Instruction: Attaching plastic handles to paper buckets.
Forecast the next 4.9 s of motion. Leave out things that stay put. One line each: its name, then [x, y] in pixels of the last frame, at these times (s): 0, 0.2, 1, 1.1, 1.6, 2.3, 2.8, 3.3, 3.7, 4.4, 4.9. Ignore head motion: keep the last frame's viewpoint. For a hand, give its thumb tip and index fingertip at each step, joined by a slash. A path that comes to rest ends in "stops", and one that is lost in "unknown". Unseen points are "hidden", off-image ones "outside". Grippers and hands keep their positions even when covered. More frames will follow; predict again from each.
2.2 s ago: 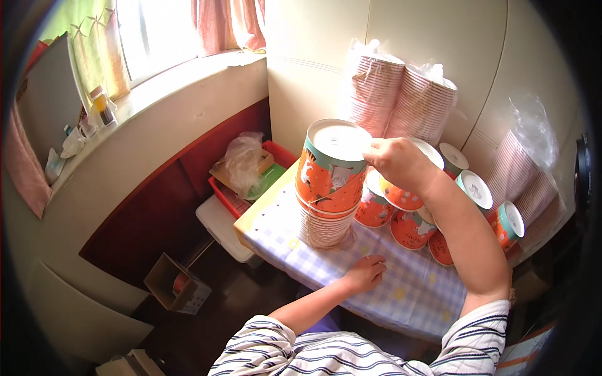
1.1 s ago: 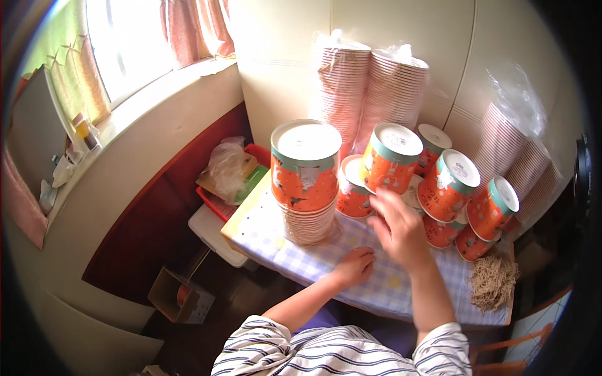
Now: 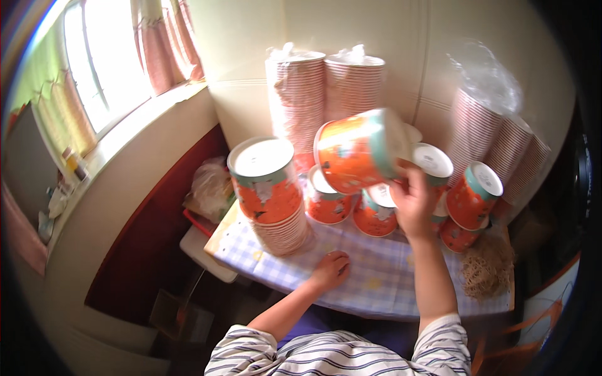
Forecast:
orange and teal paper bucket: [362, 150] [391, 218] [396, 260] stops
piece of tan twine: hidden hidden hidden hidden hidden hidden [455, 289] [401, 310] [375, 316] [396, 302] [411, 307]
left hand: [346, 266]/[348, 260] [348, 265]/[349, 259] [353, 258]/[356, 250] [354, 260]/[357, 252] [349, 261]/[352, 255] [346, 258]/[348, 257] [346, 260]/[348, 259] [367, 311]/[370, 312] [373, 304]/[378, 312] [364, 299]/[368, 299] [375, 310]/[378, 309]
right hand: [388, 184]/[399, 167] [426, 245]/[428, 236] [414, 280]/[413, 277] [413, 285]/[415, 277] [447, 280]/[451, 275] [458, 284]/[460, 282] [446, 287]/[449, 286] [397, 311]/[401, 308] [376, 325]/[380, 324] [420, 303]/[421, 302] [374, 320]/[383, 300]

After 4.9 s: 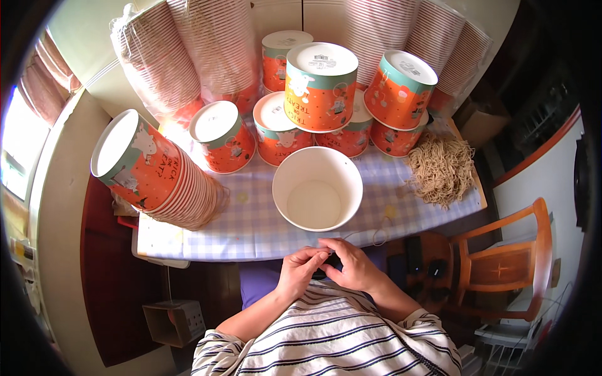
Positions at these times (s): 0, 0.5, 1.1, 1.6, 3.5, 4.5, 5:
orange and teal paper bucket: [317, 190] [317, 190] [317, 190] [317, 190] [319, 195] [329, 209] [331, 212]
piece of tan twine: [362, 239] [369, 239] [369, 239] [371, 239] [379, 214] [345, 164] [352, 190]
left hand: [321, 253]/[326, 250] [310, 248]/[321, 252] [320, 258]/[325, 260] [323, 263]/[324, 263] [286, 188]/[276, 173] [281, 207]/[282, 207] [276, 210]/[278, 205]
right hand: [324, 265]/[324, 241] [332, 254]/[332, 250] [332, 259]/[331, 255] [332, 261]/[335, 258] [365, 181]/[368, 177] [339, 178]/[340, 176] [298, 202]/[297, 200]

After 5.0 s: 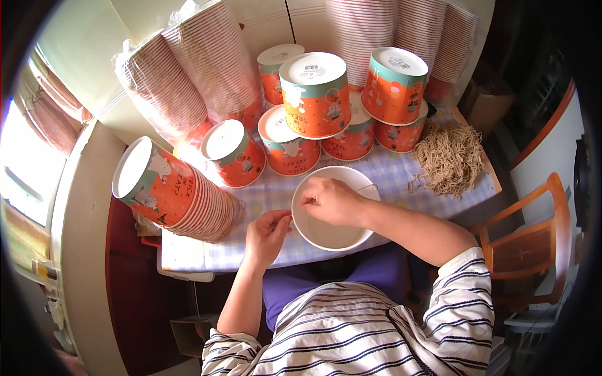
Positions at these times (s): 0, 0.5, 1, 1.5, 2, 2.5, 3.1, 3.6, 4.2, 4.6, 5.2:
orange and teal paper bucket: [335, 212] [335, 212] [336, 212] [333, 209] [323, 205] [323, 205] [323, 205] [323, 205] [317, 188] [320, 184] [322, 182]
piece of tan twine: [357, 190] [358, 190] [358, 189] [309, 209] [296, 229] [309, 233] [315, 233] [320, 237] [319, 235] [315, 230] [318, 230]
left hand: [287, 217]/[289, 213] [288, 216]/[290, 211] [289, 216]/[290, 210] [287, 223]/[289, 225] [287, 246]/[293, 249] [302, 246]/[307, 247] [312, 252]/[312, 246] [314, 245]/[319, 225] [321, 241]/[319, 239] [315, 236]/[316, 236] [317, 235]/[319, 236]
right hand: [307, 207]/[306, 206] [304, 208]/[301, 208] [302, 207]/[299, 207] [315, 215]/[315, 207] [309, 273]/[310, 268] [312, 254]/[311, 253] [314, 247]/[317, 244] [324, 248]/[324, 245] [329, 234]/[328, 230] [321, 234]/[317, 231] [325, 230]/[319, 229]

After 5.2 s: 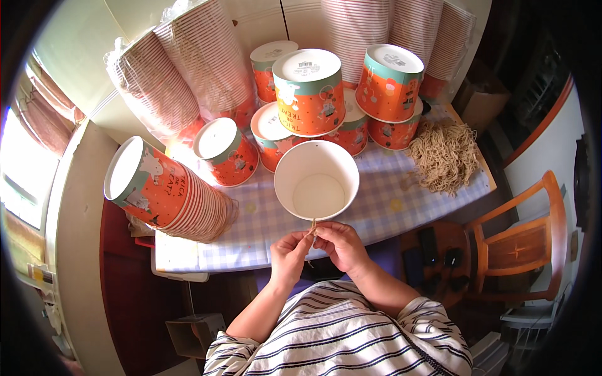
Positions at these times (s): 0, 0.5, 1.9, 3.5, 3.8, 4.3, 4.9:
left hand: [312, 234]/[314, 235] [309, 237]/[307, 229] [302, 230]/[303, 228] [303, 235]/[302, 232] [305, 235]/[305, 236] [309, 240]/[310, 238] [309, 242]/[310, 242]

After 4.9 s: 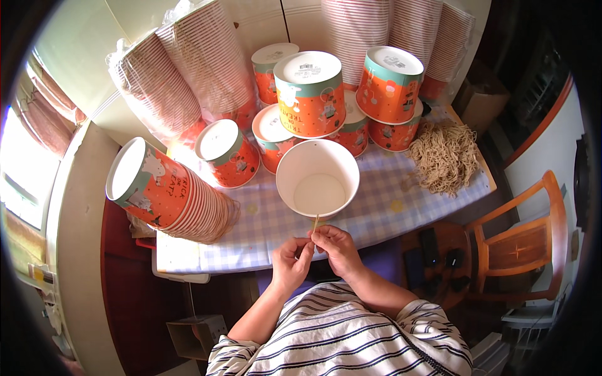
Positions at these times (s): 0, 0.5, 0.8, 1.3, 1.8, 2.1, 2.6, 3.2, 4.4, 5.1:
piece of tan twine: [314, 228] [317, 232] [319, 232] [317, 224] hidden hidden hidden hidden hidden [331, 249]
left hand: [310, 243]/[311, 243] [319, 254]/[318, 256] [323, 262]/[323, 259] [303, 239]/[303, 229] [312, 217]/[315, 211] [315, 219]/[319, 206] [314, 217]/[321, 206] [314, 214]/[323, 205] [315, 215]/[326, 207] [318, 225]/[325, 206]
right hand: [315, 234]/[310, 234] [317, 223]/[313, 224] [319, 217]/[313, 221] [321, 221]/[315, 219] [319, 217]/[315, 219] [319, 220]/[314, 219] [316, 221]/[313, 220] [318, 223]/[313, 223] [319, 225]/[314, 225] [330, 225]/[326, 224]

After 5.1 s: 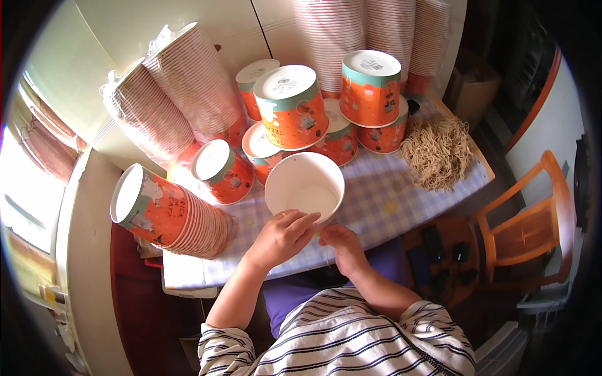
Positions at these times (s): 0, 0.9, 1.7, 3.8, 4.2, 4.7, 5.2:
piece of tan twine: [327, 256] [324, 264] [324, 261] [319, 270] [310, 256] [315, 201] [313, 203]
left hand: [311, 233]/[315, 215] [337, 222]/[339, 205] [329, 271]/[318, 261] [315, 277]/[314, 273] [306, 260]/[305, 257] [297, 234]/[293, 229] [302, 228]/[298, 222]
right hand: [324, 232]/[321, 232] [322, 267]/[321, 261] [341, 256]/[311, 246] [326, 273]/[323, 269] [318, 256]/[314, 250] [312, 210]/[312, 208] [312, 212]/[311, 210]

